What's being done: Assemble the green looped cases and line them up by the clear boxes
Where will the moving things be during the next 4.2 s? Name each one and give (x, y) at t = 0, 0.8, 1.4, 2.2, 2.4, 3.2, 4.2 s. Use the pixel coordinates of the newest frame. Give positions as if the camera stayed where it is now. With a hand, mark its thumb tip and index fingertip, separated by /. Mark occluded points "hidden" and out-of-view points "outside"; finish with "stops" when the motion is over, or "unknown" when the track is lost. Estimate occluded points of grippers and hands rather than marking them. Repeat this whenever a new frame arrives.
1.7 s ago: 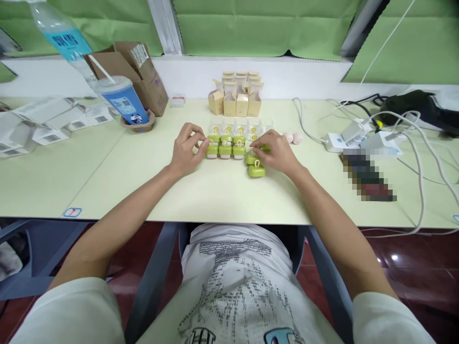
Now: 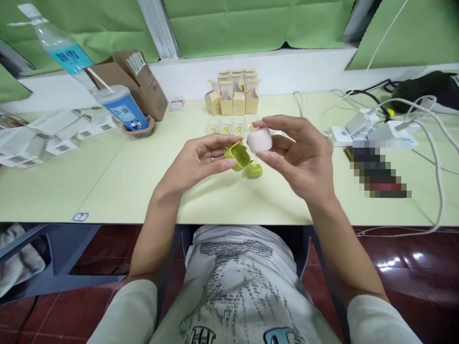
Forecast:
green looped cap: (238, 156) (236, 159) (242, 148) (243, 152) (254, 147) (253, 144) (262, 141)
pale pink rounded case: (260, 140) (240, 157) (235, 143) (236, 150) (238, 150) (234, 144) (242, 141)
left hand: (240, 166)/(241, 142) (239, 171)/(243, 147) (245, 152)/(239, 134) (249, 162)/(245, 142) (253, 166)/(249, 145) (247, 153)/(240, 136) (230, 138)/(224, 122)
right hand: (258, 158)/(262, 125) (243, 166)/(239, 150) (234, 160)/(241, 137) (247, 160)/(252, 151) (251, 160)/(254, 150) (234, 160)/(242, 135) (256, 139)/(262, 144)

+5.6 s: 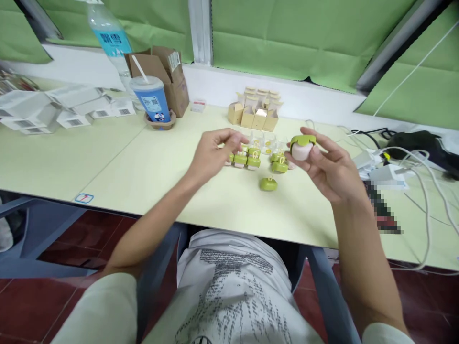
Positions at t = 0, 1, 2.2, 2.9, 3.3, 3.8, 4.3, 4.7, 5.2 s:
green looped cap: (303, 140) (266, 154) stops
pale pink rounded case: (301, 151) hidden hidden (268, 158) stops
pale pink rounded case: hidden (300, 155) (300, 155) (299, 155) (308, 153) (302, 166) (284, 174) (280, 176) (275, 171)
left hand: (252, 129)/(246, 143) (226, 144)/(228, 145) (226, 144)/(228, 144) (240, 152)/(241, 153) (262, 187)/(273, 193) (272, 188)/(272, 167) (274, 186)/(282, 164) (275, 191)/(278, 166) (275, 196)/(269, 169)
right hand: (303, 149)/(301, 129) (263, 158)/(260, 152) (260, 154)/(258, 149) (298, 158)/(296, 146) (306, 154)/(304, 147) (299, 175)/(300, 156) (289, 179)/(283, 167) (283, 178)/(277, 169) (280, 175)/(275, 166)

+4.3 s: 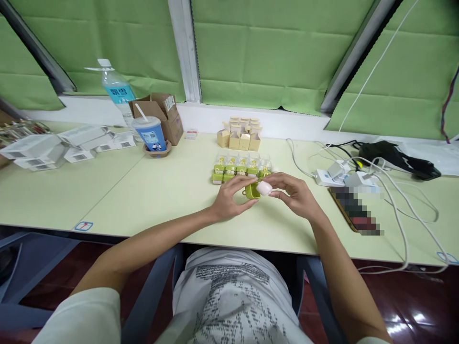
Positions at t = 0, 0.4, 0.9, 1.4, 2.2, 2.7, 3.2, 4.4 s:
pale pink rounded case: (264, 188) (261, 190) (256, 187) (257, 188) (258, 187) (273, 173) (257, 185) (258, 185)
left hand: (258, 200)/(261, 180) (260, 204)/(259, 182) (260, 209)/(252, 185) (260, 211)/(253, 186) (259, 202)/(255, 182) (255, 194)/(247, 175) (255, 192)/(250, 177) (250, 186)/(251, 181)
right hand: (268, 192)/(263, 183) (265, 192)/(259, 184) (262, 190)/(256, 182) (263, 190)/(257, 184) (252, 190)/(250, 178) (272, 179)/(273, 168) (255, 189)/(251, 178) (253, 190)/(248, 179)

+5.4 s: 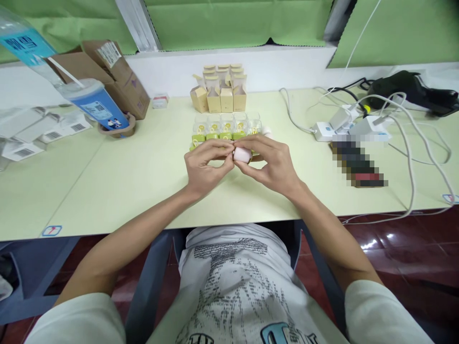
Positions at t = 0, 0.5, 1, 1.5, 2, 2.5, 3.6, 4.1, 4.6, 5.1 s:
green looped cap: hidden hidden hidden hidden (246, 150) (242, 151) (240, 144) (235, 146) (243, 151) (239, 140)
pale pink rounded case: (242, 155) (242, 153) (242, 152) (241, 151) (237, 150) (232, 151) (230, 146) (225, 150) (238, 160) (236, 151)
left hand: (232, 154)/(237, 153) (232, 150)/(235, 151) (232, 151)/(236, 152) (233, 152)/(236, 152) (240, 157)/(240, 144) (242, 161)/(242, 141) (240, 157)/(232, 142) (245, 162)/(240, 141) (235, 152)/(236, 148) (225, 140)/(228, 142)
right hand: (237, 162)/(230, 149) (235, 159)/(230, 146) (235, 158)/(231, 145) (233, 160)/(229, 144) (237, 166)/(240, 136) (247, 155)/(234, 144) (232, 158)/(237, 137) (241, 149)/(248, 153) (240, 149)/(247, 150) (241, 157)/(238, 135)

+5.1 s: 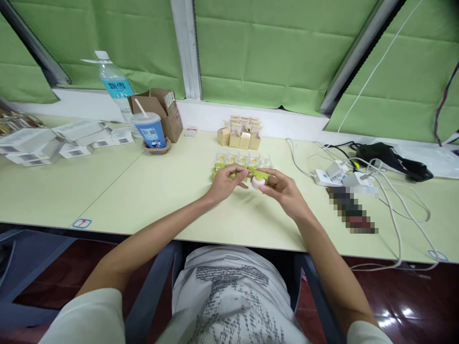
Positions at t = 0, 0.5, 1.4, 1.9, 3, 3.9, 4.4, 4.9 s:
green looped cap: hidden (264, 181) (264, 180) (263, 179) (261, 208) (244, 210) (251, 204) (255, 194)
pale pink rounded case: hidden hidden hidden hidden (274, 174) (283, 171) (277, 173) (275, 178)
green looped cap: hidden hidden hidden (267, 172) (270, 191) stops
left hand: (249, 173)/(248, 174) (224, 178)/(223, 170) (224, 181)/(225, 173) (216, 169)/(218, 164) (220, 170)/(220, 171) (242, 207)/(253, 207) (255, 198)/(253, 205) (254, 199)/(263, 195)
right hand: (260, 188)/(257, 171) (259, 175)/(254, 166) (252, 182)/(247, 176) (263, 178)/(261, 167) (270, 180)/(276, 160) (282, 178)/(284, 157) (275, 181)/(275, 165) (274, 186)/(275, 170)

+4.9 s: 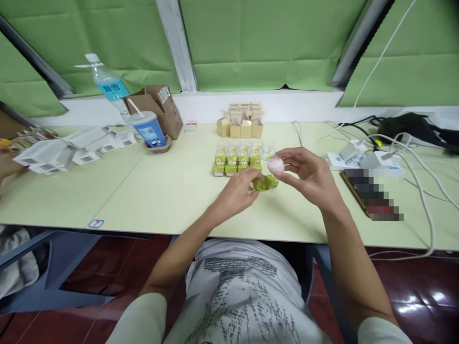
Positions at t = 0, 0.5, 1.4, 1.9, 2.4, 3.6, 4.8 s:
green looped cap: (260, 183) (253, 176) (249, 187) (249, 185) (256, 173) (262, 167) (269, 167)
pale pink rounded case: (275, 165) (265, 175) (269, 186) (266, 185) (264, 170) stops
left hand: (257, 190)/(266, 185) (265, 189)/(254, 168) (271, 211)/(257, 183) (271, 207)/(254, 177) (276, 190)/(264, 162) (279, 182)/(265, 162) (271, 175)/(257, 164)
right hand: (275, 174)/(276, 157) (266, 183)/(256, 169) (263, 192)/(259, 180) (263, 190)/(257, 181) (275, 177)/(270, 166) (280, 173)/(267, 165) (282, 161)/(280, 166)

